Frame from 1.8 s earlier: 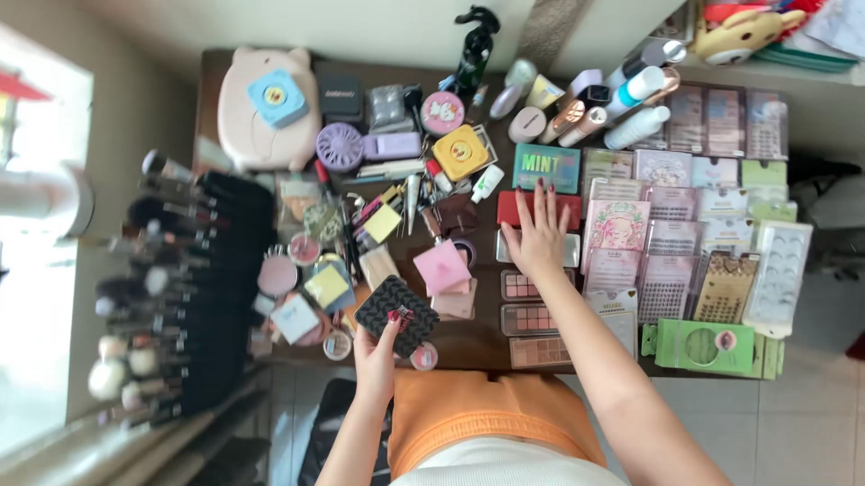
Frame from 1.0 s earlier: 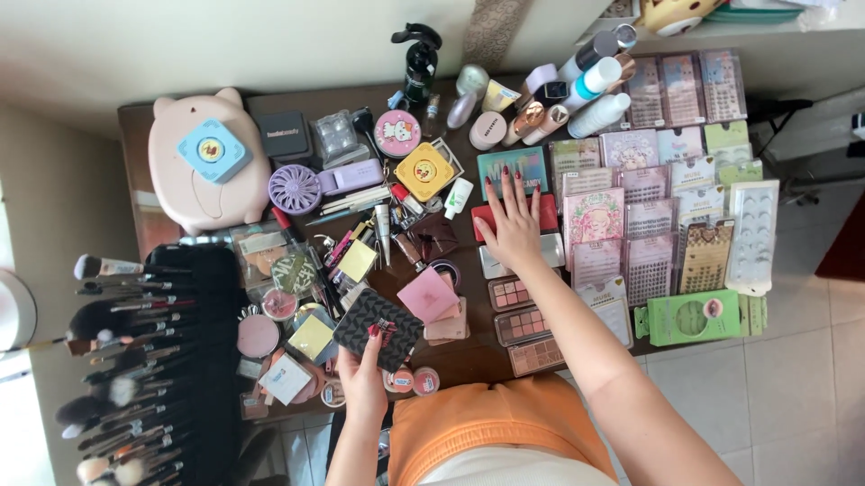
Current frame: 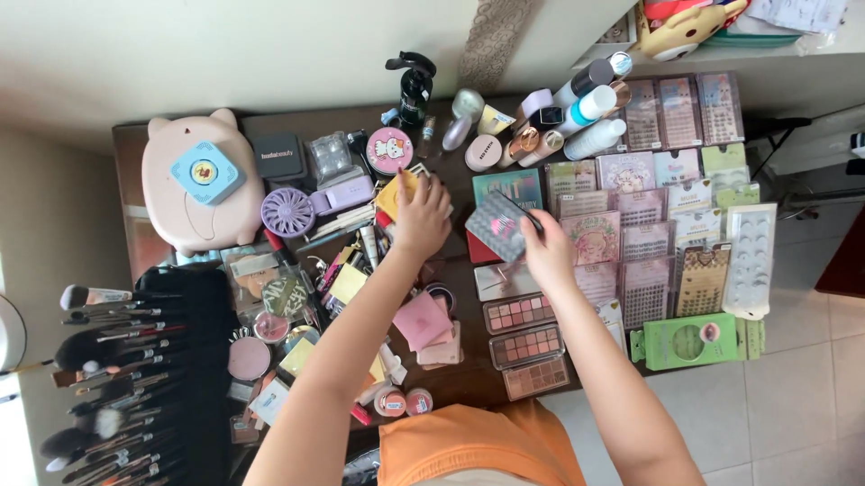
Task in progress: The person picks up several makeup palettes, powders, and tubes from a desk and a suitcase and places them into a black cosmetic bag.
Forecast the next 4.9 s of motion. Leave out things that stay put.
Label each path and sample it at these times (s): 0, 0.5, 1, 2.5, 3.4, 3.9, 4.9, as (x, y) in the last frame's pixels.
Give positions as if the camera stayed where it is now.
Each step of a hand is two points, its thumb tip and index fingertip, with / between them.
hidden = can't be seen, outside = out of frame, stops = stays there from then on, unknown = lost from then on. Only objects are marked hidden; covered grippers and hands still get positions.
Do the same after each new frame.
black patterned palette: (501, 225) (449, 201) (441, 187) hidden (442, 196) stops
yellow duck case: (396, 196) (371, 208) (367, 207) (375, 217) (366, 206) (374, 210) (377, 212)
small clear eyeshadow palette: (418, 183) (395, 185) (394, 185) (400, 207) (439, 257) stops
left hand: (445, 220)/(444, 187) (420, 238)/(419, 204) (421, 235)/(416, 209) (377, 311)/(359, 303) (401, 235)/(412, 219) (417, 247)/(438, 226) (395, 300)/(406, 265)
right hand: (521, 218)/(528, 210) (460, 206)/(466, 200) (446, 163)/(441, 149) (415, 231)/(397, 187) (457, 277)/(445, 242) (452, 272)/(445, 257) (435, 354)/(414, 299)

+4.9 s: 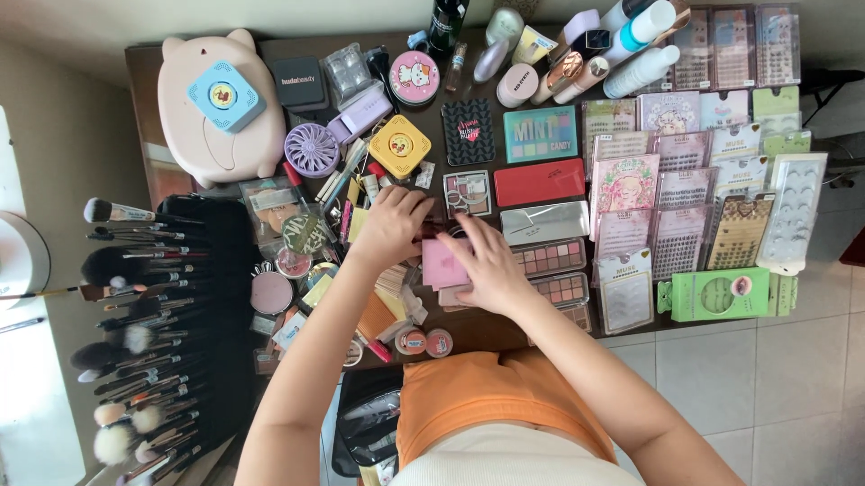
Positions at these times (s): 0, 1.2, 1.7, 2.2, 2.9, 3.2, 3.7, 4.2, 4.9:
pink blush palette with four round pans: hidden hidden hidden (587, 300) (558, 313) (512, 332) (496, 336) (495, 332) (499, 330)
bright pink square blush palette: (443, 262) (473, 303) (482, 301) (599, 267) (588, 286) (519, 293) (500, 297) stops
round jar with red lid: (466, 244) (466, 244) (466, 244) (466, 244) (480, 270) (458, 373) (469, 369) (439, 362) (468, 382)
tan compact with sticker: hidden hidden hidden (496, 292) (480, 299) (442, 380) (446, 374) (426, 361) (453, 371)
dark maroon palette: (434, 224) (476, 244) stops
left hand: (418, 239)/(431, 202) (464, 267)/(481, 229) (443, 299)/(453, 269) (493, 318)/(486, 270) (508, 312)/(468, 276) (460, 402)/(454, 355) (470, 384)/(455, 355) (448, 377)/(442, 348) (477, 390)/(460, 350)
right hand: (458, 294)/(439, 235) (474, 321)/(474, 279) (474, 326)/(482, 279) (623, 288)/(577, 269) (566, 318)/(559, 288) (519, 332)/(498, 310) (500, 331)/(478, 313) (505, 332)/(483, 308) (503, 325)/(490, 304)

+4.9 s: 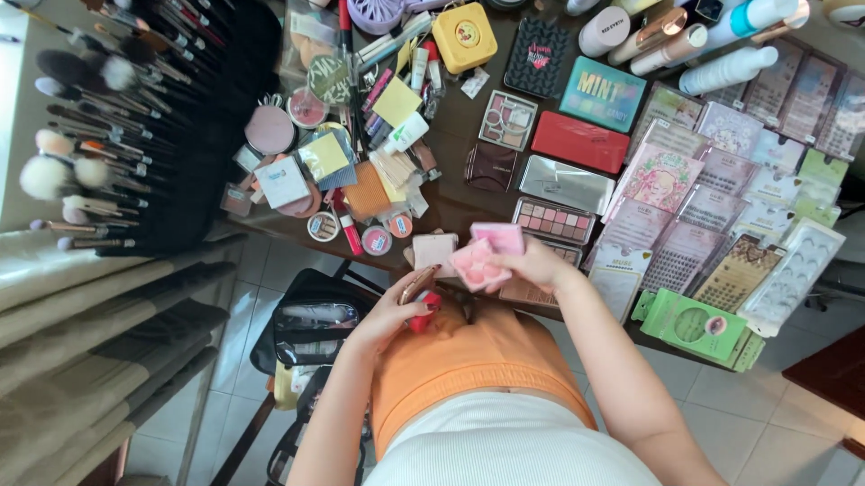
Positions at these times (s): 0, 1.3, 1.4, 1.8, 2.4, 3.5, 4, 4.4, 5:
pink blush palette with four round pans: (478, 265) (478, 232) (477, 227) stops
bright pink square blush palette: (497, 238) (475, 263) (472, 259) (462, 257) (452, 251) (463, 265) stops
round jar with red lid: (423, 311) (409, 319) (409, 318) (406, 316) (407, 312) (413, 312) (413, 311) (403, 307) (400, 301)
tan compact with sticker: (418, 283) (401, 298) (400, 297) (399, 294) (398, 293) (401, 292) (400, 292) (390, 288) (385, 281)
left hand: (435, 308)/(433, 269) (423, 328)/(418, 281) (424, 329)/(420, 281) (423, 331)/(422, 281) (417, 323)/(417, 275) (421, 317)/(415, 269) (421, 316)/(416, 268) (411, 309)/(406, 266) (405, 300)/(396, 261)
right hand: (485, 259)/(480, 238) (479, 277)/(476, 266) (476, 270)/(474, 258) (468, 268)/(465, 253) (458, 263)/(461, 244) (471, 279)/(472, 251) (466, 284)/(467, 259) (463, 297)/(466, 272) (466, 290)/(455, 281)

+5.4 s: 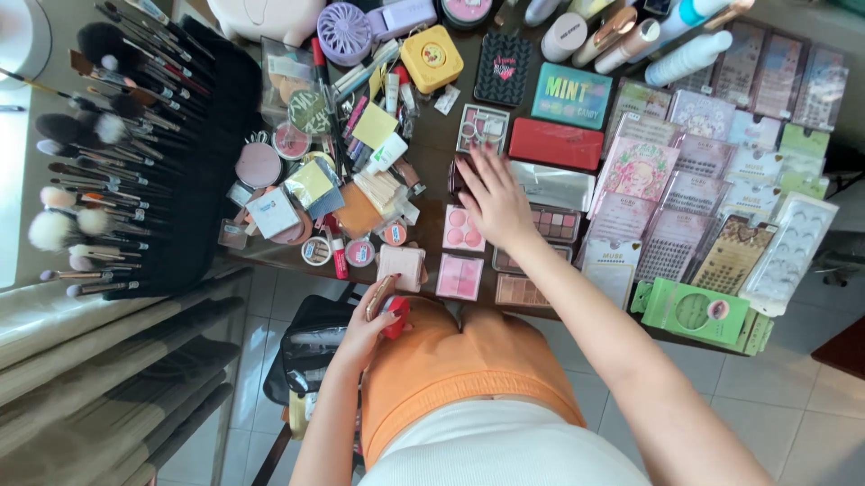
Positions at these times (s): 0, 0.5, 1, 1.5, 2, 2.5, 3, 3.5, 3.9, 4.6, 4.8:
yellow duck case: (431, 58) (431, 58) (431, 58) (431, 58) (431, 58) (433, 61) outside outside stops
small clear eyeshadow palette: (482, 128) (483, 127) (467, 121) (458, 116) (480, 128) stops
round jar with red lid: (395, 316) (394, 317) (395, 318) (397, 320) (399, 319) (405, 321) (402, 317) (389, 314) (394, 315) (417, 327) (416, 315)
tan compact with sticker: (380, 297) (379, 299) (380, 298) (382, 298) (383, 300) (390, 302) (386, 299) (377, 296) (384, 294) (401, 301) (402, 286)
pale pink square compact: (400, 266) (400, 266) (400, 266) (400, 266) (400, 266) (400, 266) (400, 266) (400, 266) (404, 260) (440, 266) (448, 260)
left hand: (399, 314)/(388, 279) (398, 314)/(388, 279) (398, 313)/(388, 281) (399, 315)/(393, 282) (401, 314)/(392, 282) (410, 315)/(401, 282) (409, 315)/(399, 280) (394, 317)/(395, 277) (400, 316)/(399, 279) (415, 326)/(420, 278) (407, 320)/(430, 268)
right hand: (459, 192)/(455, 160) (464, 177)/(459, 145) (435, 152)/(443, 128) (449, 137)/(439, 127) (479, 157)/(461, 143) (431, 84)/(464, 42) (339, 21)/outside outside (422, 260)/(431, 268) (439, 269)/(457, 271) (460, 272)/(470, 236)

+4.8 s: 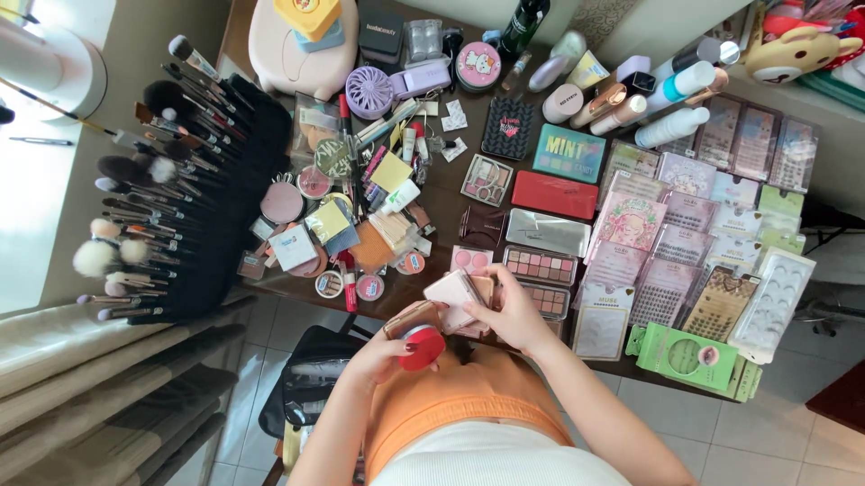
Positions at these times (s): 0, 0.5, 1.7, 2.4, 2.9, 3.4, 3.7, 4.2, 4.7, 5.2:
round jar with red lid: (422, 347) (374, 296) (303, 275) (304, 302) (294, 331) (289, 329) (282, 323) (367, 232) (384, 202) (361, 226)
tan compact with sticker: (409, 319) (362, 268) (291, 251) (287, 281) (273, 309) (266, 312) (260, 304) (354, 204) (371, 177) (346, 199)
tan square powder compact: (481, 290) (424, 240) (354, 218) (350, 242) (333, 264) (330, 261) (322, 255) (432, 173) (479, 124) (455, 120)
pale pink square compact: (453, 296) (398, 247) (331, 232) (327, 253) (309, 277) (306, 276) (300, 271) (393, 180) (409, 155) (384, 175)
white patterned bow hair pads: (454, 131) (454, 131) (453, 139) (453, 158) (403, 107) (310, 71) (297, 55) stops
left hand: (414, 351)/(436, 303) (356, 307)/(400, 254) (281, 281)/(326, 245) (283, 312)/(324, 267) (268, 342)/(307, 289) (267, 336)/(308, 287) (261, 329)/(300, 283) (356, 234)/(391, 195) (371, 200)/(404, 168) (347, 224)/(381, 192)
right hand: (464, 307)/(474, 274) (468, 199)/(439, 212) (450, 141)/(448, 125) (449, 162)/(448, 151) (392, 116)/(398, 94) (298, 83)/(310, 61) (340, 65)/(323, 62) (419, 184)/(419, 158) (492, 120)/(514, 95) (464, 118)/(478, 97)

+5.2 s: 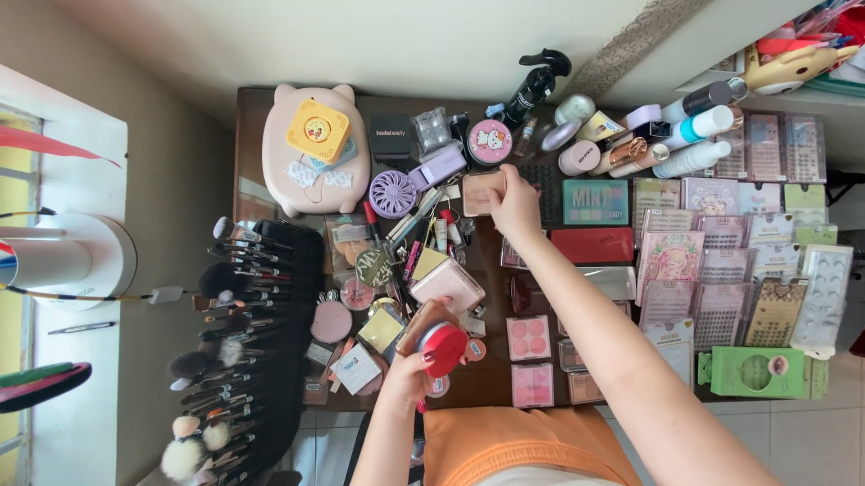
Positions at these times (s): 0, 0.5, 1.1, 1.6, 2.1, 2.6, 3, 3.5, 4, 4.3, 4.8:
round jar with red lid: (443, 348) (512, 330) hidden hidden (467, 283) (443, 314) (477, 296) (575, 292) (577, 321) (570, 313) (557, 320)
tan compact with sticker: (422, 324) (493, 325) (489, 273) (474, 283) (453, 268) (419, 293) (446, 281) (484, 244) stops
pale pink square compact: (447, 286) (484, 271) (525, 250) (522, 263) (502, 251) (477, 281) (480, 283) (484, 285) (484, 285) hidden hidden
left hand: (435, 356)/(447, 302) (519, 347)/(506, 288) (496, 300)/(495, 258) (475, 313)/(469, 271) (474, 297)/(466, 251) (432, 304)/(442, 298) (455, 281)/(460, 269) (487, 241)/(470, 227) (479, 242)/(459, 245) (492, 250)/(478, 254) (487, 262)/(461, 249)
right hand: (491, 190)/(500, 167) (524, 231)/(494, 260) (537, 236)/(533, 235) (534, 249)/(537, 258) (514, 240)/(512, 242) (484, 269)/(480, 261) (487, 313)/(487, 265) (554, 316)/(578, 276) (561, 347)/(579, 304) (558, 340)/(570, 295) (544, 351)/(552, 302)

